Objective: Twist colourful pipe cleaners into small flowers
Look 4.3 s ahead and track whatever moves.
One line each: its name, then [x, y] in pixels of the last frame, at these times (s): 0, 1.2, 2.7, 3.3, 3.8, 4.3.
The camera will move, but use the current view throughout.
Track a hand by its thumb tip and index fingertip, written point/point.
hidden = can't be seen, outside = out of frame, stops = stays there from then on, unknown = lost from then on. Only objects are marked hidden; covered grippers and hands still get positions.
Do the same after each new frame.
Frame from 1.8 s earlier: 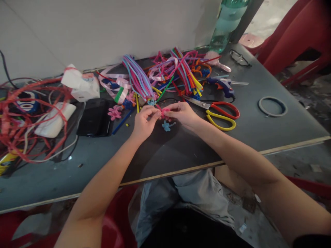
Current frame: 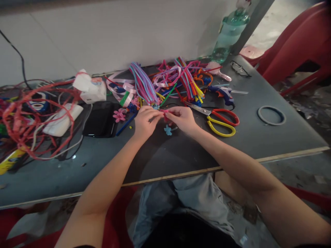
right hand: [162, 113]/[163, 114] [165, 110]/[162, 108] [164, 119]/[165, 119] [166, 112]/[164, 111] stops

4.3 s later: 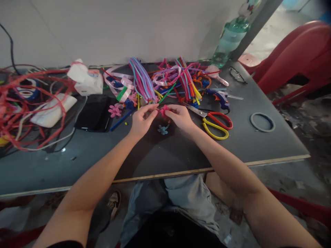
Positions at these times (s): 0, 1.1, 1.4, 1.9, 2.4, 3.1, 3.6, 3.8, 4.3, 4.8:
hot pink pipe cleaner flower: [163, 110] [164, 112] [163, 111] [164, 114] [162, 114] [162, 110] [158, 109] [153, 106] [150, 105] [155, 110]
light blue pipe cleaner flower: [163, 130] [163, 130] [163, 130] [163, 130] [163, 130] [163, 130] [163, 130] [163, 130] [169, 101] [164, 108]
left hand: [158, 110]/[159, 106] [154, 110]/[159, 110] [155, 109]/[157, 105] [161, 111]/[161, 114] [162, 111]/[161, 116] [159, 111]/[159, 103] [159, 112]/[158, 111] [156, 108]/[156, 108] [154, 108]/[152, 106] [157, 111]/[156, 109]
right hand: [162, 111]/[162, 111] [164, 110]/[165, 111] [165, 110]/[163, 110] [163, 113]/[161, 113] [163, 113]/[160, 113] [163, 109]/[158, 109] [169, 103]/[163, 100] [170, 121]/[163, 121] [168, 106]/[167, 108] [159, 112]/[161, 114]

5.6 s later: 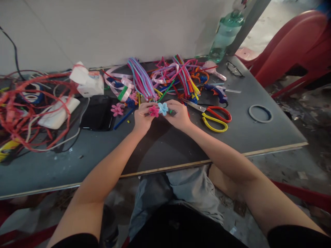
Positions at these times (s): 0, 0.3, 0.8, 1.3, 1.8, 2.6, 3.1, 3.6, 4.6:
hot pink pipe cleaner flower: [154, 110] [155, 111] [151, 110] [155, 120] stops
left hand: [161, 110]/[159, 110] [159, 109]/[159, 110] [156, 107]/[156, 110] [158, 108]/[158, 106] [162, 110]/[159, 110] [158, 106]/[156, 105] [159, 106]/[157, 107] [158, 107]/[160, 104] [158, 107]/[156, 109]
right hand: [162, 111]/[161, 114] [164, 112]/[162, 115] [164, 106]/[160, 105] [162, 108]/[160, 107] [159, 109]/[161, 106] [160, 107]/[160, 105] [159, 106]/[160, 107] [158, 106]/[160, 110] [159, 111]/[159, 110]

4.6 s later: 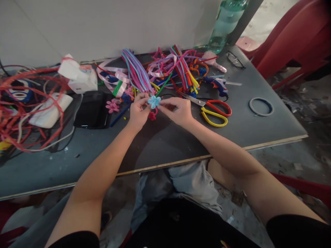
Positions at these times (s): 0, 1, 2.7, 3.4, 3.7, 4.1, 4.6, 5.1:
light blue pipe cleaner flower: [154, 102] [152, 107] [152, 112] stops
left hand: [155, 102]/[153, 105] [150, 105]/[146, 105] [144, 100]/[143, 94] [135, 96]/[139, 93] [135, 96]/[143, 88] [143, 98]/[146, 90] [142, 99]/[144, 93] [141, 99]/[145, 94]
right hand: [156, 107]/[156, 105] [163, 105]/[157, 104] [138, 97]/[135, 91] [150, 92]/[147, 91] [152, 89]/[149, 88] [155, 86]/[152, 84] [154, 90]/[151, 91] unknown

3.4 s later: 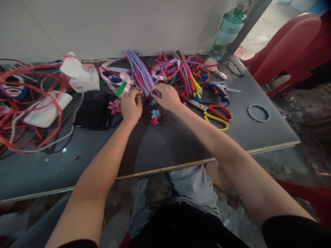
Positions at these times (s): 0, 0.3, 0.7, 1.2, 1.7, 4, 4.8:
long pink pipe cleaner: hidden hidden hidden hidden hidden [218, 107] [187, 112]
left hand: [138, 97]/[142, 95] [138, 97]/[146, 90] [146, 100]/[149, 92] [145, 101]/[147, 94] [144, 101]/[148, 96] [142, 96]/[145, 93] [157, 108]/[158, 108]
right hand: [153, 94]/[150, 93] [156, 92]/[152, 90] [159, 88]/[155, 86] [158, 93]/[154, 93] unknown

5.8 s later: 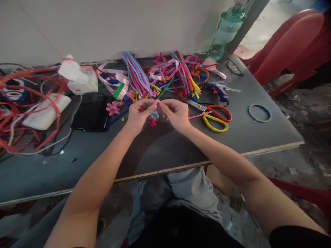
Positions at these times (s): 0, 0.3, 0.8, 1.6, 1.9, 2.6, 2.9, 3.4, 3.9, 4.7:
left hand: [157, 105]/[155, 103] [156, 110]/[153, 107] [162, 106]/[154, 104] [160, 108]/[156, 105] [159, 109]/[155, 105] [157, 114]/[158, 113] [156, 113]/[156, 116] [158, 112]/[159, 111] [159, 107]/[159, 107] [161, 106]/[156, 111]
right hand: [158, 102]/[157, 105] [162, 100]/[160, 101] [157, 107]/[155, 108] [159, 106]/[157, 111] [157, 107]/[157, 111] [156, 120]/[162, 122] [162, 115]/[161, 117] [161, 113]/[162, 118] [163, 111]/[162, 113] [159, 111]/[158, 113]

